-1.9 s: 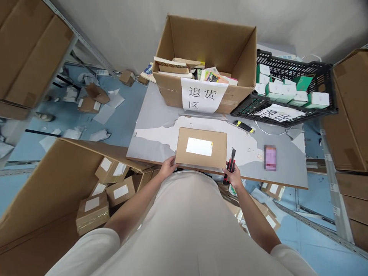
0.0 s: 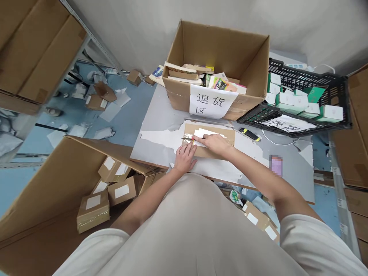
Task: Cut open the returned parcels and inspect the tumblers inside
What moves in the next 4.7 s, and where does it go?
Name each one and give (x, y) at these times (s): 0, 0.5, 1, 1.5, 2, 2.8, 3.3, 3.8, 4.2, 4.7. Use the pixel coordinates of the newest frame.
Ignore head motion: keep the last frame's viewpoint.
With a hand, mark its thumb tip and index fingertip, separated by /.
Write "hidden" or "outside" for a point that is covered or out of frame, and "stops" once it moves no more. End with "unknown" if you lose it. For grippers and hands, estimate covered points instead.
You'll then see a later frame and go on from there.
red and black utility knife: (195, 140) (198, 141) (244, 148) (248, 159) (247, 162) (269, 169) (240, 150) (234, 147) (226, 178) (236, 142)
left hand: (196, 160)/(196, 146) (196, 161)/(196, 146) (193, 156)/(196, 146) (202, 159)/(197, 141) (204, 156)/(198, 131) (204, 155)/(197, 131) unknown
right hand: (207, 143)/(194, 137) (209, 144)/(197, 138) (256, 152)/(240, 145) (246, 159)/(248, 149) (245, 162)/(244, 151) (266, 168)/(272, 158) (237, 147)/(241, 143) (231, 148)/(233, 142) (227, 175)/(228, 170) (234, 140)/(236, 136)

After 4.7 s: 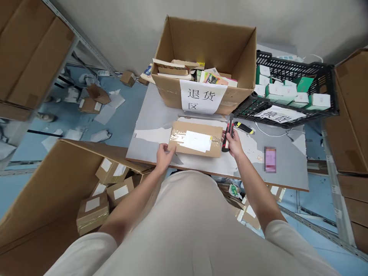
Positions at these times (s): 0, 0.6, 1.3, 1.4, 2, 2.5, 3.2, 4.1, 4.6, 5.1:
red and black utility knife: (228, 135) (230, 154) (230, 154) (231, 157) (235, 164) (241, 154) hidden (234, 159) stops
left hand: (174, 147)/(169, 146) (195, 156)/(189, 134) (195, 154)/(189, 134) (195, 154)/(189, 134) (195, 155)/(189, 134) (191, 153)/(189, 142) (191, 160)/(191, 148) (191, 163)/(191, 149) (191, 164)/(191, 149) (191, 167)/(192, 150)
right hand: (226, 132)/(228, 129) (227, 157)/(230, 144) (232, 161)/(228, 147) (232, 164)/(228, 149) (234, 169)/(231, 155) (236, 160)/(242, 153) (225, 145)/(234, 134) (202, 143)/(204, 126) (203, 141)/(205, 128) (208, 117)/(211, 117)

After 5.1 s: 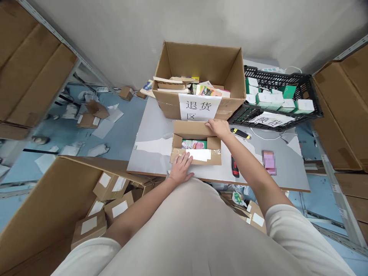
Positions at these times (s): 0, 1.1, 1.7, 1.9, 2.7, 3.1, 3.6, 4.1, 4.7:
left hand: (193, 174)/(193, 157) (174, 167)/(180, 141) (169, 161)/(178, 141) (183, 149)/(186, 148) (187, 168)/(172, 144) (188, 166)/(177, 144) (199, 173)/(193, 159) stops
right hand: (206, 125)/(209, 125) (209, 160)/(208, 154) (211, 172)/(210, 170) (209, 156)/(203, 154) (211, 163)/(222, 146) (212, 146)/(208, 144) (206, 153)/(202, 144) (205, 151)/(200, 143) (195, 153)/(193, 144)

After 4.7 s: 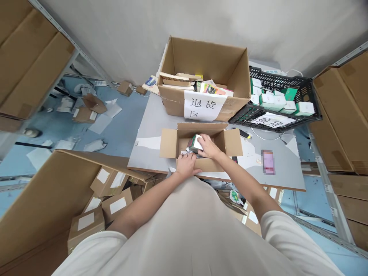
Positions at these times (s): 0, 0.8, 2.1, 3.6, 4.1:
green and pink tumbler box: (196, 143) (226, 148) (209, 143) (211, 151) (213, 149)
left hand: (202, 169)/(195, 157) (199, 135)/(212, 139) (189, 138)/(197, 136) (194, 150)/(195, 139) (195, 145)/(198, 136)
right hand: (199, 151)/(197, 142) (236, 164)/(246, 150) (239, 151)/(226, 147) (230, 159)/(229, 148) (235, 156)/(234, 142)

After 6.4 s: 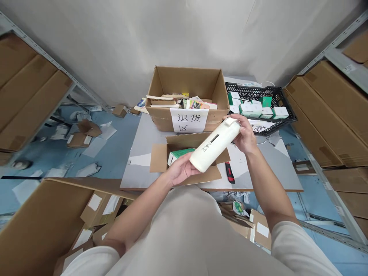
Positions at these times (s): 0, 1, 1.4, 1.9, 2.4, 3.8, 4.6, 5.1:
small cardboard parcel with white label: (190, 159) (190, 159) (190, 159) (184, 153) (179, 147) stops
green and pink tumbler box: (180, 156) (192, 158) (195, 188) (202, 179) (207, 172) stops
cream white tumbler: (215, 145) (236, 150) (251, 150) (255, 160) (250, 155) (219, 137) (211, 134) (215, 135)
left hand: (191, 152)/(201, 153) (185, 170)/(184, 153) (197, 213)/(199, 192) unknown
right hand: (241, 128)/(229, 116) (261, 139)/(251, 127) (283, 140)/(276, 128) (285, 152)/(278, 140) (276, 151)/(271, 139) (240, 115)/(234, 105) (243, 112)/(227, 105) (232, 111)/(227, 104)

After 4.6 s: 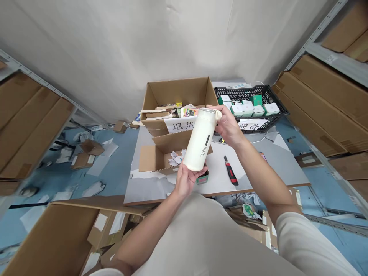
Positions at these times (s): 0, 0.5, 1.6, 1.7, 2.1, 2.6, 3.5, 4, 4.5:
cream white tumbler: (201, 140) (205, 140) (209, 140) (209, 142) (211, 146) (224, 157) (208, 177) (204, 175) (203, 176)
left hand: (184, 164)/(194, 155) (197, 170)/(190, 153) (208, 173)/(194, 155) (204, 174)/(196, 159) (194, 173)/(199, 162) (199, 183)/(188, 169) (198, 179)/(195, 169) stops
right hand: (222, 116)/(210, 112) (214, 116)/(210, 110) (223, 117)/(212, 105) (227, 121)/(211, 107) (220, 124)/(211, 115) (239, 158)/(237, 137) (210, 186)/(206, 171) (205, 185)/(198, 175) (214, 186)/(211, 174)

